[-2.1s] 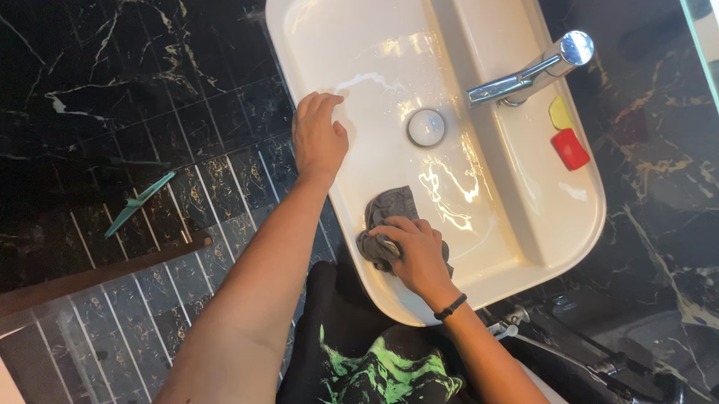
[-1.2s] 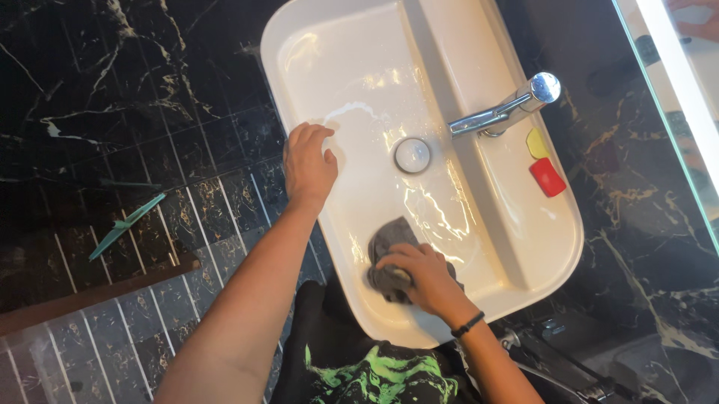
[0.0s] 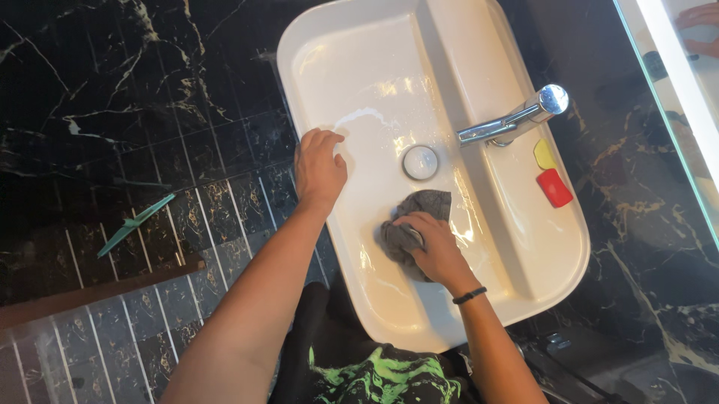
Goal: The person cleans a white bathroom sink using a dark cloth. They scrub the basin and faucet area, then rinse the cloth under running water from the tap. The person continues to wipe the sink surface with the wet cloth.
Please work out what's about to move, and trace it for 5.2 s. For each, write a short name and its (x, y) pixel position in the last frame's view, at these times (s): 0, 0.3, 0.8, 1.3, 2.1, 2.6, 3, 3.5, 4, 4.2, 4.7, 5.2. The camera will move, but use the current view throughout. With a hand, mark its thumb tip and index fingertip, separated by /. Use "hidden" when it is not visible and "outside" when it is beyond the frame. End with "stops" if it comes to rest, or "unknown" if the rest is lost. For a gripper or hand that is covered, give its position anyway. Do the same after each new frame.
dark gray cloth: (413, 232) (415, 262) (447, 262) (430, 227) (428, 245) (416, 224) (406, 251) (374, 235) (410, 293) (422, 276) (458, 257) (396, 264)
right hand: (416, 251)/(397, 225) (428, 292)/(406, 262) (468, 263)/(480, 233) (447, 214)/(443, 184) (438, 250)/(439, 217) (434, 226)/(435, 199) (403, 278)/(396, 244) (374, 271)/(355, 243) (417, 335)/(401, 319) (437, 315)/(417, 296) (444, 313)/(449, 260) (384, 314)/(379, 258)

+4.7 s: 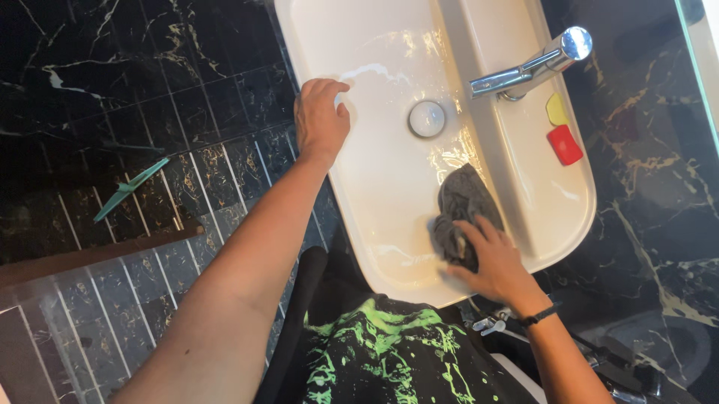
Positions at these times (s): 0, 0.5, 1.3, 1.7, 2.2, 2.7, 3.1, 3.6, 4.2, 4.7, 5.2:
dark gray cloth: (465, 214) (403, 220) (407, 223) (398, 221) (387, 173) (401, 225) (392, 221) (386, 189) (397, 237) (401, 183) (396, 252)
right hand: (449, 270)/(456, 218) (390, 270)/(386, 214) (412, 279)/(416, 213) (393, 260)/(384, 207) (373, 189)/(383, 145) (384, 258)/(399, 201) (374, 251)/(375, 195) (374, 210)/(389, 158) (399, 259)/(397, 218) (403, 189)/(407, 160) (396, 276)/(395, 237)

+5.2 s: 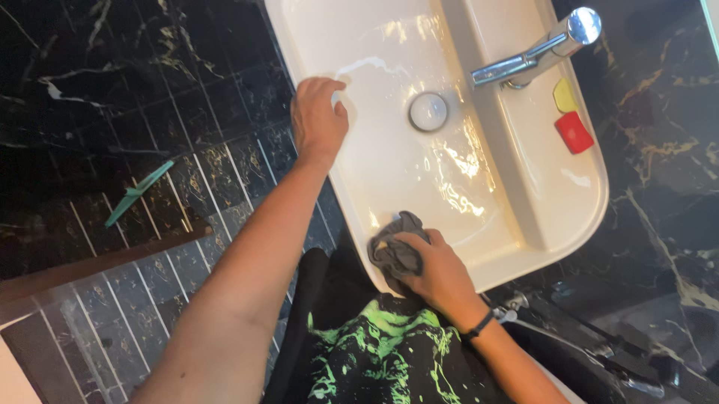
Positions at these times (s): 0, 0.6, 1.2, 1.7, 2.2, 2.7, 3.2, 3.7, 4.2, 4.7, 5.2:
dark gray cloth: (398, 251) (383, 211) (388, 237) (379, 202) (431, 244) (411, 202) (440, 231) (420, 205) (435, 232) (390, 239) (376, 197)
left hand: (339, 107)/(342, 89) (337, 106)/(340, 88) (337, 103)/(340, 85) (335, 106)/(338, 88) (338, 104)/(340, 85) (336, 106)/(339, 86) (336, 107)/(340, 88) (336, 105)/(340, 85) (331, 119)/(293, 80) (316, 131)/(317, 139) (313, 125)/(317, 138)
right hand: (399, 276)/(396, 236) (381, 227)/(381, 194) (388, 258)/(382, 221) (375, 216)/(376, 183) (428, 258)/(429, 227) (407, 213)/(410, 185) (434, 242)/(442, 211) (416, 217)/(419, 187) (429, 243)/(435, 210) (397, 266)/(376, 237) (369, 211)/(368, 181)

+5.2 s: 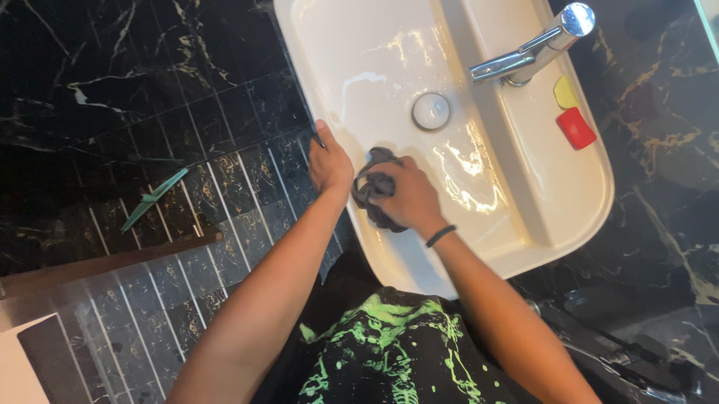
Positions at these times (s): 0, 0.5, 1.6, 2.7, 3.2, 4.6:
dark gray cloth: (380, 189) (395, 241) (404, 245) (412, 234) (483, 207) (430, 231)
left hand: (320, 120)/(324, 135) (322, 120)/(325, 135) (323, 121)/(329, 137) (324, 121)/(327, 139) (339, 122)/(310, 118) (333, 120)/(309, 115)
right hand: (373, 202)/(372, 173) (394, 263)/(386, 234) (398, 263)/(394, 232) (415, 258)/(405, 228) (486, 229)/(482, 198) (429, 256)/(424, 227)

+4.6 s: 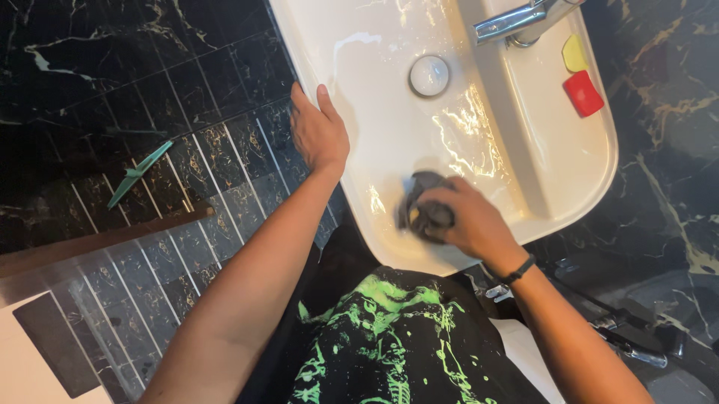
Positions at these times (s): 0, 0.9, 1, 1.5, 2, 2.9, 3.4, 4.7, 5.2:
dark gray cloth: (428, 206) (388, 170) (403, 176) (428, 211) (393, 181) (383, 193) (376, 166) (398, 223) (376, 180)
right hand: (427, 232)/(423, 203) (380, 186)/(388, 154) (396, 192)/(405, 158) (423, 237)/(420, 206) (393, 207)/(389, 175) (387, 221)/(373, 194) (378, 192)/(372, 162) (412, 258)/(389, 232) (390, 210)/(367, 156)

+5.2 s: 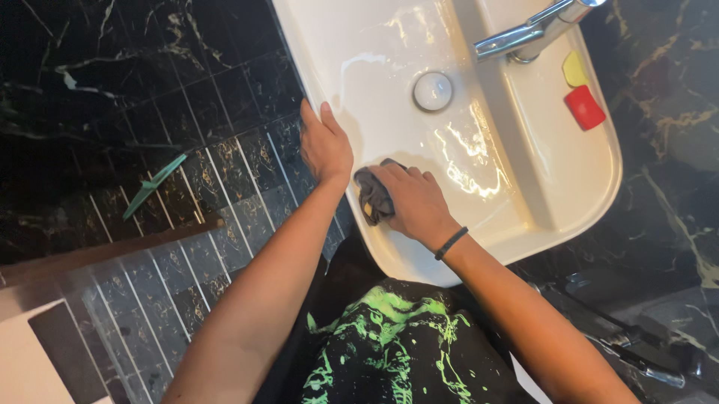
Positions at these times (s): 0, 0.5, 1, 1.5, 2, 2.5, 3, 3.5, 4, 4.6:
dark gray cloth: (379, 192) (438, 236) (479, 212) (398, 221) (385, 175) (404, 233) (376, 186) (407, 196) (388, 212) (365, 158)
right hand: (393, 221)/(370, 169) (447, 262)/(420, 232) (482, 244)/(474, 193) (409, 250)/(388, 206) (377, 185)/(394, 147) (403, 258)/(399, 218) (377, 212)/(373, 168) (397, 205)/(411, 168) (390, 241)/(386, 197) (361, 180)/(368, 136)

